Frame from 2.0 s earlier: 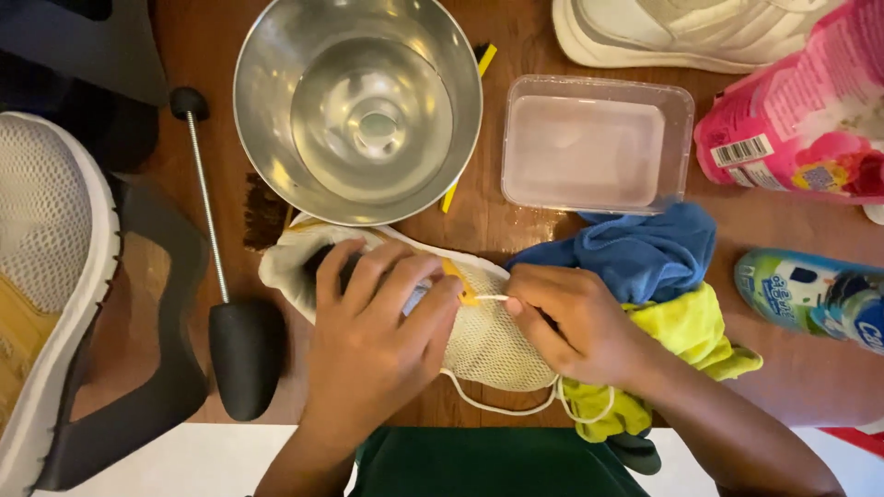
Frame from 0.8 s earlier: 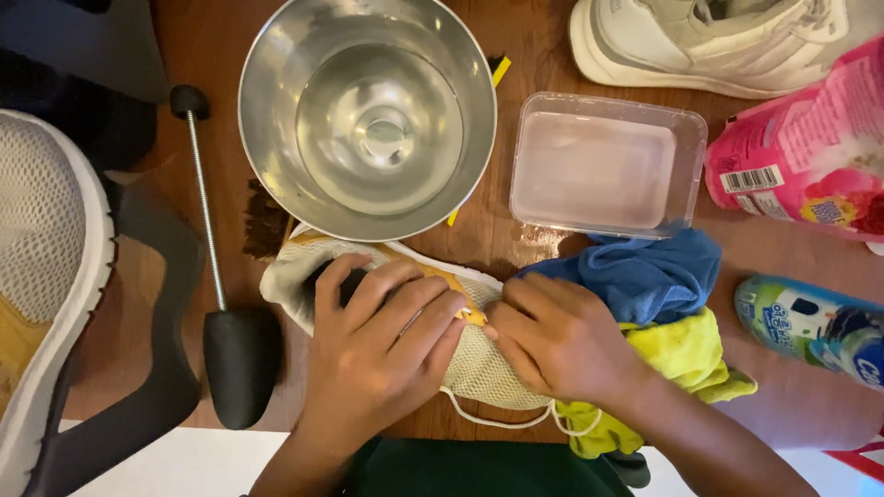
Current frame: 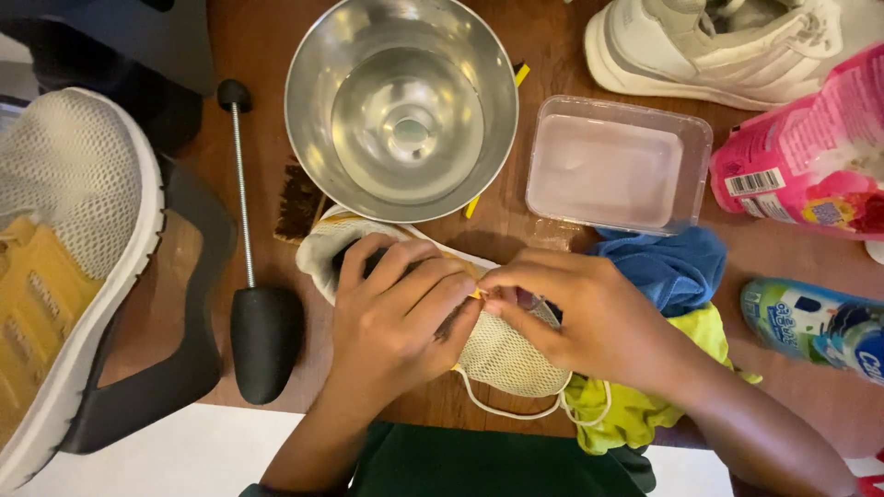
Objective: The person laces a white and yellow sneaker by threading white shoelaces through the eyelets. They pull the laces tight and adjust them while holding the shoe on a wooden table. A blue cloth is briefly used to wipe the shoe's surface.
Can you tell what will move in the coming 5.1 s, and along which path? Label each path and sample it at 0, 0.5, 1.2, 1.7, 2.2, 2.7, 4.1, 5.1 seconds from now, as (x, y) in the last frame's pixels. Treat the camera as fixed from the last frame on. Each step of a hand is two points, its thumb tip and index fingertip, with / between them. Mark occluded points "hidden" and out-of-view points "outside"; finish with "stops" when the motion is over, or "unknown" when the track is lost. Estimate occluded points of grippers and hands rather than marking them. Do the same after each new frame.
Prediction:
white and yellow mesh sneaker: (439, 304) (440, 307) (435, 315) (438, 318) (439, 326) (436, 326) stops
white shoelace: (536, 414) (540, 414) (540, 319) (530, 280) (528, 324) (527, 331) (516, 302) (524, 331)
left hand: (472, 277)/(463, 293) (474, 285)/(469, 296) (478, 302)/(475, 304) (474, 308)/(483, 300) (471, 312)/(473, 311) (422, 390)/(416, 374) (439, 406)/(383, 414) (472, 431)/(421, 435)
right hand: (486, 308)/(479, 291) (494, 275)/(499, 285) (568, 324)/(586, 347) (529, 314)/(570, 319) (514, 335)/(524, 341) (520, 337)/(515, 335) (519, 312)/(532, 313) (543, 345)/(548, 364)

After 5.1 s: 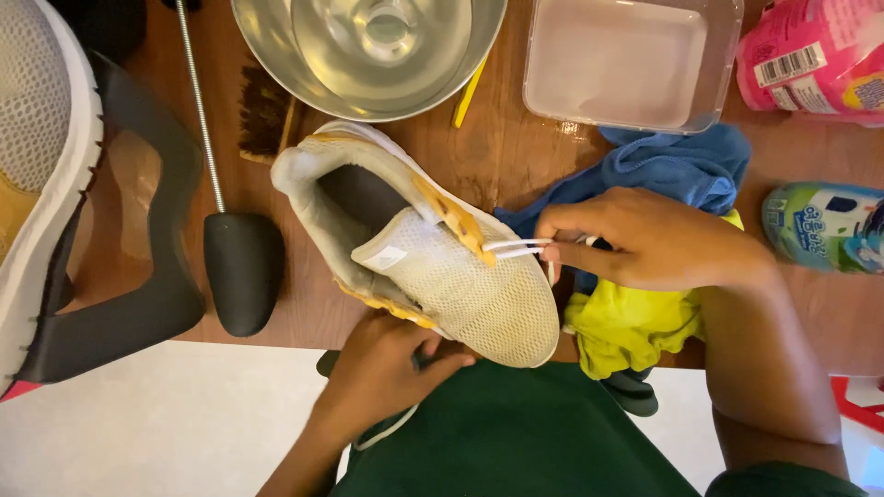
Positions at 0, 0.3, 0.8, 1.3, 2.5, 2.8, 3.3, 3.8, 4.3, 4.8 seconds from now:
white shoelace: (522, 248) (526, 247) (537, 240) (546, 245) (560, 284) (545, 273) (521, 314) (497, 302) (505, 321) (471, 273)
left hand: (469, 357)/(415, 361) (487, 346)/(428, 366) (501, 376)/(446, 389) (512, 445)/(548, 378) (390, 305)/(368, 290) (402, 315)/(401, 308) (425, 329)/(409, 319) (292, 423)/(305, 415) (422, 323)/(366, 326) (345, 356)/(306, 396)
right hand: (542, 258)/(548, 281) (548, 267)/(549, 284) (576, 370)/(568, 286) (579, 332)/(589, 300) (558, 200)/(550, 212) (553, 223)/(570, 209) (465, 251)/(448, 196) (499, 219)/(502, 221) (496, 219)/(496, 216) (520, 206)/(533, 208)

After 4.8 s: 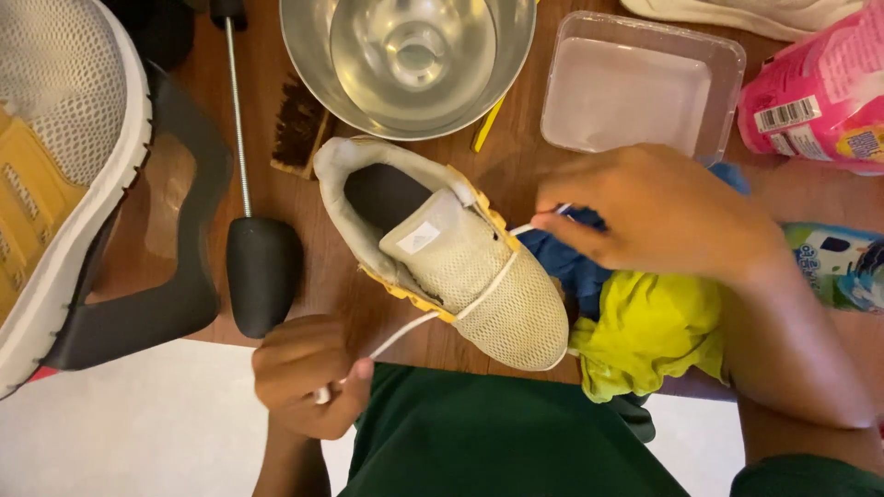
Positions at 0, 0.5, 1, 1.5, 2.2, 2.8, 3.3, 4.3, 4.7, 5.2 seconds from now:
white shoelace: (489, 287) (490, 296) (486, 289) (526, 204) (483, 272) (447, 295) (567, 331) (464, 309) (463, 310) (566, 318)
left hand: (368, 357)/(326, 395) (437, 292)/(414, 303) (422, 272)/(384, 316) (470, 423)/(469, 478) (395, 424)/(427, 429) (401, 445)/(412, 412) (385, 412)/(391, 415) (384, 317)/(388, 314) (390, 339)/(377, 328) (443, 303)/(438, 296)
right hand: (537, 227)/(548, 230) (510, 260)/(496, 232) (540, 244)/(531, 244) (489, 375)/(438, 319) (510, 335)/(549, 345) (598, 355)/(583, 343) (583, 287)/(582, 264) (466, 311)/(462, 275) (469, 314)/(476, 280) (599, 212)/(604, 187)

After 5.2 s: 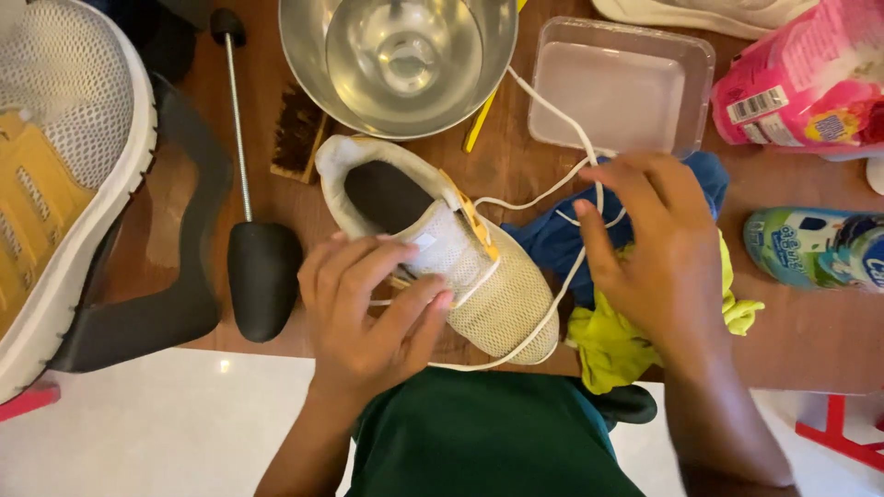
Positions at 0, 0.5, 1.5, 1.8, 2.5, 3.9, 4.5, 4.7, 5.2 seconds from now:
white and yellow mesh sneaker: (439, 253) (449, 251) (449, 239) (441, 244) (445, 245) (437, 233) stops
white shoelace: (559, 294) (592, 261) (490, 242) (490, 235) (498, 246) (485, 210) (482, 227) stops
left hand: (442, 287)/(437, 282) (451, 247)/(449, 221) (472, 216)/(468, 224) (470, 222)/(458, 230) (473, 216)/(466, 222) (476, 213)/(459, 210) (463, 210)/(462, 214) (453, 206)/(464, 216) (461, 205)/(460, 218)
right hand: (585, 196)/(588, 172) (605, 126)/(603, 125) (516, 244)/(504, 235) (523, 232)/(525, 243) (499, 241)/(494, 245) (487, 241)/(482, 230) (505, 248)/(504, 249) (506, 241)/(507, 248) (508, 234)/(504, 249)

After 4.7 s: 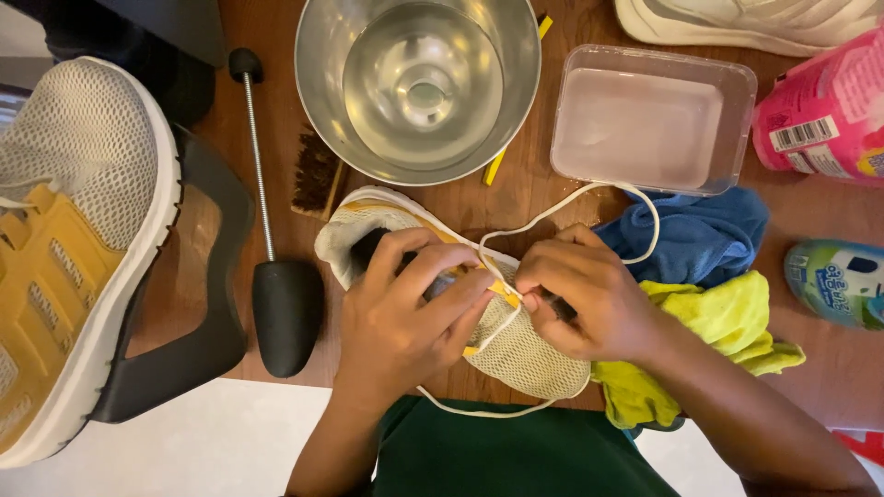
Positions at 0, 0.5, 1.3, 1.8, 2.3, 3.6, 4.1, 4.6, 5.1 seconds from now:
white and yellow mesh sneaker: (453, 295) (453, 294) (452, 293) (451, 293) (450, 293) (462, 292) (470, 300) stops
white shoelace: (501, 276) (502, 276) (501, 278) (496, 241) (490, 241) (512, 276) (558, 267) (523, 264) (539, 301)
left hand: (472, 266)/(484, 278) (481, 267)/(480, 280) (494, 272)/(477, 271) (497, 284)/(469, 271) (488, 273)/(472, 265) (497, 271)/(486, 267) (478, 268)/(486, 280) stops
right hand: (527, 294)/(528, 299) (529, 286)/(525, 299) (512, 282)/(509, 283) (504, 282)/(481, 249) (495, 294)/(483, 279) (505, 287)/(515, 276) (610, 262)/(678, 286) (542, 299)/(546, 268) (587, 338)/(598, 346)

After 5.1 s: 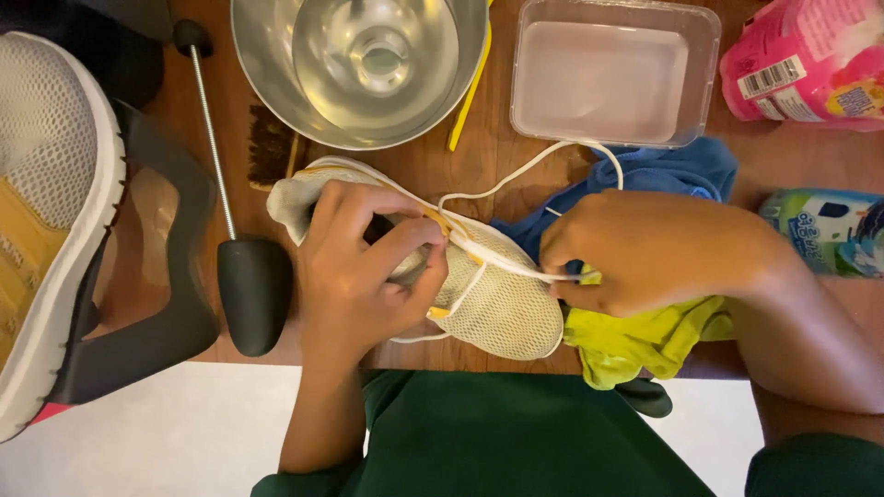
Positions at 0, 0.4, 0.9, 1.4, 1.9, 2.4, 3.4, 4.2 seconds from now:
white shoelace: (504, 262) (508, 258) (510, 280) (493, 274) (511, 239) (443, 234) (490, 246) (480, 270)
left hand: (428, 227)/(434, 242) (414, 228)/(424, 247) (410, 240)/(414, 256) (411, 237)/(414, 246) (410, 235)/(407, 240) (409, 244)/(409, 232) (411, 235)/(414, 230) (413, 236)/(416, 240)
right hand: (552, 297)/(564, 305) (560, 312)/(558, 299) (588, 358)/(589, 359) (532, 294)/(495, 269) (692, 327)/(653, 237) (465, 244)/(420, 208) (467, 270)/(458, 214) (477, 296)/(440, 291)

